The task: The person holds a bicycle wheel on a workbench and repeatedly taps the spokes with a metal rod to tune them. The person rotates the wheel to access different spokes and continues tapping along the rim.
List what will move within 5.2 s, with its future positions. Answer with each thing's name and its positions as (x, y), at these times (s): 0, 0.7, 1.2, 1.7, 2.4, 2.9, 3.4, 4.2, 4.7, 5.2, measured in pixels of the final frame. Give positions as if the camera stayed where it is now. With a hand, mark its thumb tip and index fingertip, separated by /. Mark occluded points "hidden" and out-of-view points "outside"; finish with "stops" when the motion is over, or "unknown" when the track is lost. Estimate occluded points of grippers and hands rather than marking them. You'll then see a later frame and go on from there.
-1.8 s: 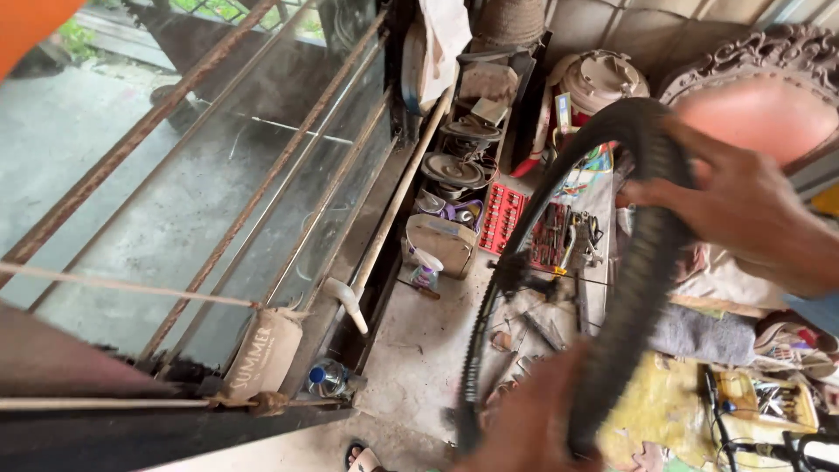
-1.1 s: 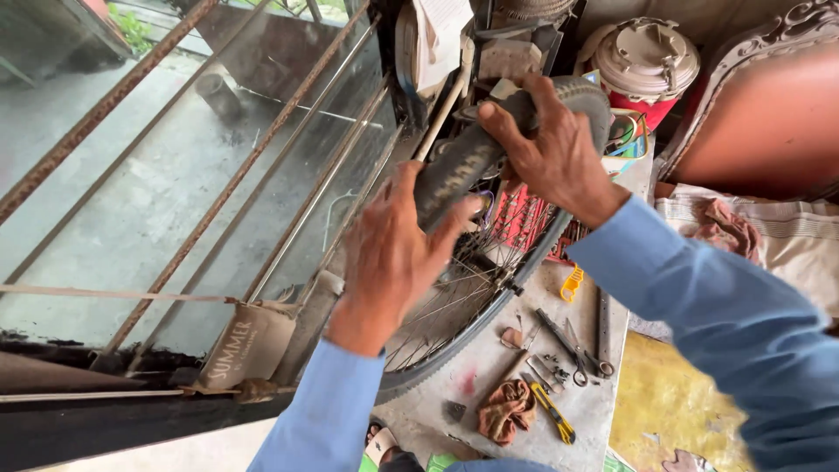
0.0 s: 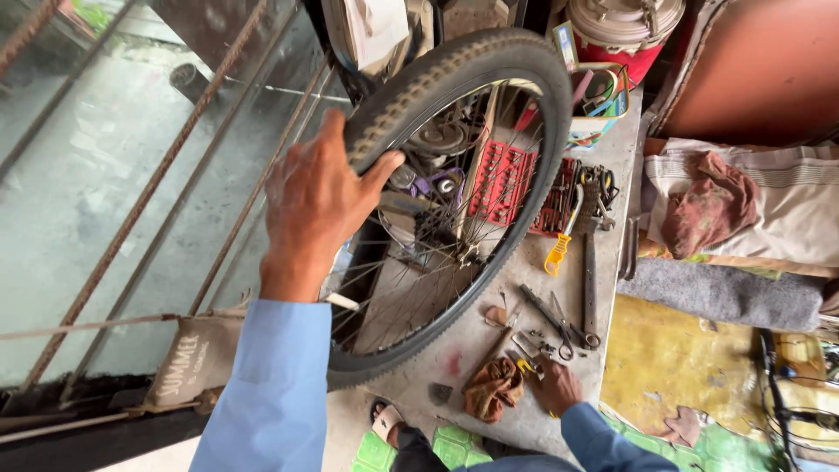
thin metal rod with long brown handle: (496, 347) (508, 344) (514, 356) (512, 338) (493, 362) (478, 366) (459, 369) (460, 363) (495, 349) (501, 340)
left hand: (397, 158)/(349, 138) (374, 159)/(325, 149) (394, 155)/(344, 143) (397, 148)/(347, 131) (395, 157)/(341, 140) (402, 161)/(338, 128) (403, 160)/(342, 129) (394, 151)/(324, 102) (393, 161)/(323, 123) (381, 179)/(316, 150)
right hand: (516, 364)/(524, 344) (493, 322)/(499, 335) (505, 319)/(486, 323) (496, 325)/(487, 293) (461, 313)/(459, 289) (449, 302)/(460, 271) (445, 310)/(456, 288) (445, 318)/(456, 294) (462, 294)/(457, 266) (474, 305)/(470, 284)

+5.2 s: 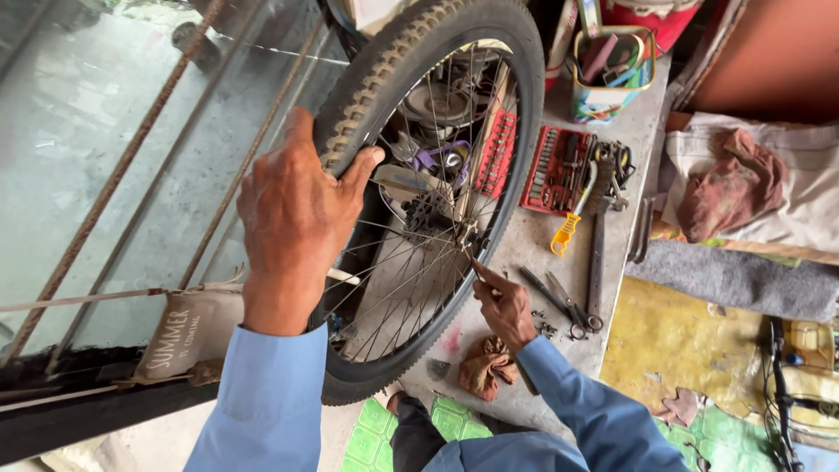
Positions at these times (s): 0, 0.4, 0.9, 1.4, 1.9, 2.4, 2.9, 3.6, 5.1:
bicycle wheel with black knobby tire: (426, 207) (430, 209) (440, 209) stops
thin metal rod with long brown handle: (502, 321) (555, 344) hidden hidden hidden hidden (548, 328) stops
small silver metal tool: (529, 325) (529, 325) (529, 325) (505, 295) (476, 259) (472, 260) (475, 258) (469, 256) (465, 270)
left hand: (378, 152)/(309, 118) (386, 153)/(310, 107) (404, 168)/(341, 135) (403, 173)/(339, 144) (407, 176)/(344, 148) (416, 176)/(356, 147) (405, 170)/(349, 148) (412, 166)/(355, 139) (409, 167)/(342, 126)
right hand: (477, 284)/(475, 262) (533, 306)/(534, 279) (520, 311)/(523, 274) (504, 322)/(512, 299) (465, 244)/(467, 261) (458, 256)/(461, 275) (478, 252)/(473, 246) (461, 256)/(465, 245) (462, 272)/(457, 263)

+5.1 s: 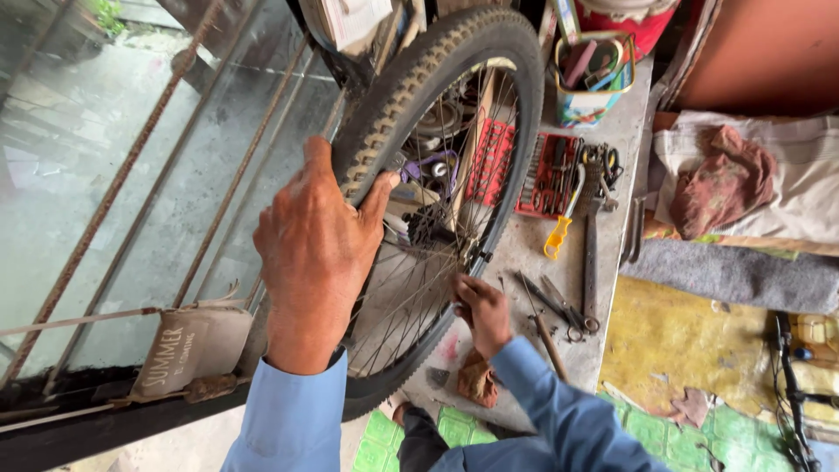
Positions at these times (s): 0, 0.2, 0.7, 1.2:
left hand: (390, 181)/(324, 145) (395, 182)/(341, 166) (385, 177)/(329, 159) (386, 181)/(328, 157)
right hand: (456, 280)/(451, 271) (448, 268)/(443, 269) (457, 279)/(455, 261) (481, 298)/(481, 263)

